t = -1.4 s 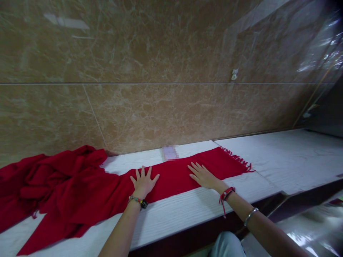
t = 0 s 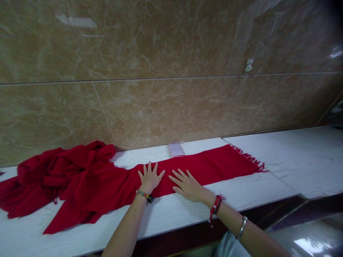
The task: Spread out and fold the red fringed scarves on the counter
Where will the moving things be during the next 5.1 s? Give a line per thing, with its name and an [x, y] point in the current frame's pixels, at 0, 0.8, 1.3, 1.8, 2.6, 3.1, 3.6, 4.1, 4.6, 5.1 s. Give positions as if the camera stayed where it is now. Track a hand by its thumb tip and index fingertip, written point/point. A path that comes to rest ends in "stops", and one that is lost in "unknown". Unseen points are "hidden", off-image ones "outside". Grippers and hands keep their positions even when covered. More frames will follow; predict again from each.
red fringed scarf: [137, 184] [137, 184] [137, 184] [137, 184] [154, 178] [161, 177] [177, 165] [216, 153] [211, 164] [199, 164]

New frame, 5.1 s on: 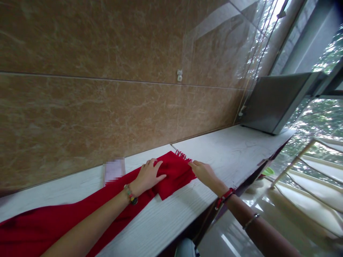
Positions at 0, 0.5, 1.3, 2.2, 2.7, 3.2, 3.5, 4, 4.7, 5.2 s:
red fringed scarf: [129, 196] [109, 206] [109, 209] [121, 202] [121, 202] [108, 221] [110, 219] [113, 219] [111, 221] [105, 224]
left hand: [164, 177]/[163, 163] [123, 213]/[141, 200] [120, 226]/[138, 214] [137, 209]/[134, 191] [74, 233]/[82, 209] [4, 254]/[13, 223] outside/[16, 226] outside outside outside
right hand: [193, 168]/[189, 167] [196, 174]/[192, 173] [195, 176]/[191, 176] [157, 175]/[158, 164] [150, 176]/[149, 166] [71, 250]/[74, 214] [88, 237]/[72, 215] [101, 207]/[91, 196] [89, 250]/[77, 215] [96, 240]/[85, 207]

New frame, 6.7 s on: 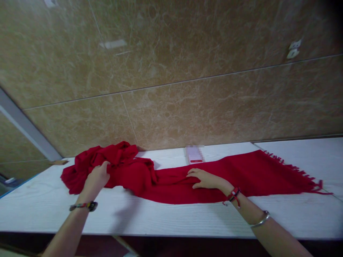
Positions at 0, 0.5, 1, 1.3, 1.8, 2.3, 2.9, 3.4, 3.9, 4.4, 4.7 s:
red fringed scarf: [197, 183] [193, 184] [192, 183] [190, 184] [189, 185] [187, 185] [185, 187] [183, 186] [182, 183] [183, 185] [181, 186]
left hand: [106, 175]/[110, 164] [136, 174]/[140, 164] [96, 170]/[101, 167] [98, 192]/[104, 190] [124, 170]/[124, 172] [107, 168]/[105, 165] [107, 172]/[103, 168] [107, 167]/[107, 160] [116, 194]/[120, 187] [106, 194]/[114, 191] [99, 199]/[106, 197]
right hand: [193, 187]/[185, 178] [190, 180]/[184, 178] [187, 182]/[186, 183] [187, 199]/[186, 199] [188, 190]/[183, 177] [188, 189]/[182, 177] [184, 173]/[180, 169] [182, 166]/[179, 166] [173, 195]/[169, 191] [173, 196]/[173, 198] [172, 193]/[171, 196]

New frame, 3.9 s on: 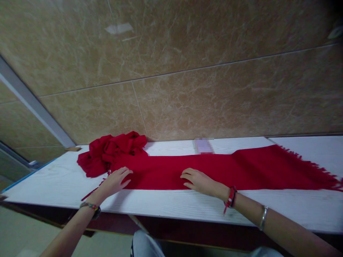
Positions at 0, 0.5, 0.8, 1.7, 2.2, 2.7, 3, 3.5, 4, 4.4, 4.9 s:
left hand: [129, 179]/[133, 173] [119, 179]/[126, 177] [114, 183]/[120, 181] [131, 184]/[136, 183] [124, 186]/[131, 186] [125, 190]/[130, 190] [144, 175]/[147, 168] [164, 172]/[165, 164] [183, 167]/[182, 159] [178, 166]/[176, 157] [176, 165]/[173, 156]
right hand: [184, 183]/[180, 179] [184, 184]/[184, 186] [183, 181]/[182, 184] [187, 183]/[184, 184] [188, 189]/[185, 191] [188, 191]/[187, 195] [183, 186]/[177, 174] [193, 178]/[190, 165] [219, 175]/[215, 164] [207, 179]/[203, 167] [204, 186]/[196, 176]

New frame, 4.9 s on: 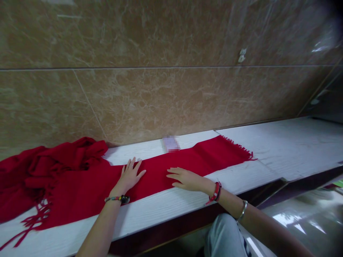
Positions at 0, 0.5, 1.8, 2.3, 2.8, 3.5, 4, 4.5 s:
left hand: [145, 170]/[141, 161] [165, 187]/[168, 173] [159, 188]/[162, 171] [161, 189]/[166, 182] [163, 190]/[163, 189] [167, 190]/[165, 188] [158, 187]/[172, 180] [168, 189]/[168, 185]
right hand: [173, 184]/[166, 176] [193, 179]/[190, 180] [194, 181]/[192, 181] [194, 175]/[193, 176] [194, 180]/[193, 181] [191, 178]/[190, 179] [185, 178]/[185, 180] [186, 178]/[184, 178]

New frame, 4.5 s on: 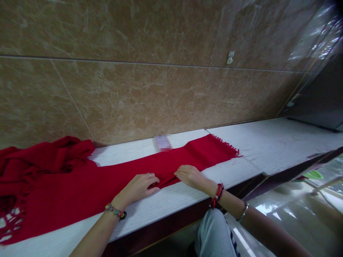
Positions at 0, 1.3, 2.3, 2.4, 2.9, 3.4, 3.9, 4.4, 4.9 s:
red fringed scarf: [151, 171] [151, 175] [151, 175] [151, 175] [151, 175] [151, 175] [148, 176] [147, 174] [157, 158]
left hand: [159, 188]/[159, 185] [156, 189]/[160, 176] [162, 175]/[153, 162] [160, 176]/[152, 163] [98, 208]/[103, 191] [134, 175]/[137, 165] [144, 162]/[142, 162] [144, 159]/[145, 157] [156, 138]/[155, 135]
right hand: [177, 176]/[175, 177] [185, 185]/[179, 182] [175, 170]/[172, 158] [173, 173]/[169, 162] [173, 174]/[169, 164] [166, 188]/[158, 185] [157, 190]/[152, 188] [156, 187]/[155, 187] [170, 167]/[168, 169]

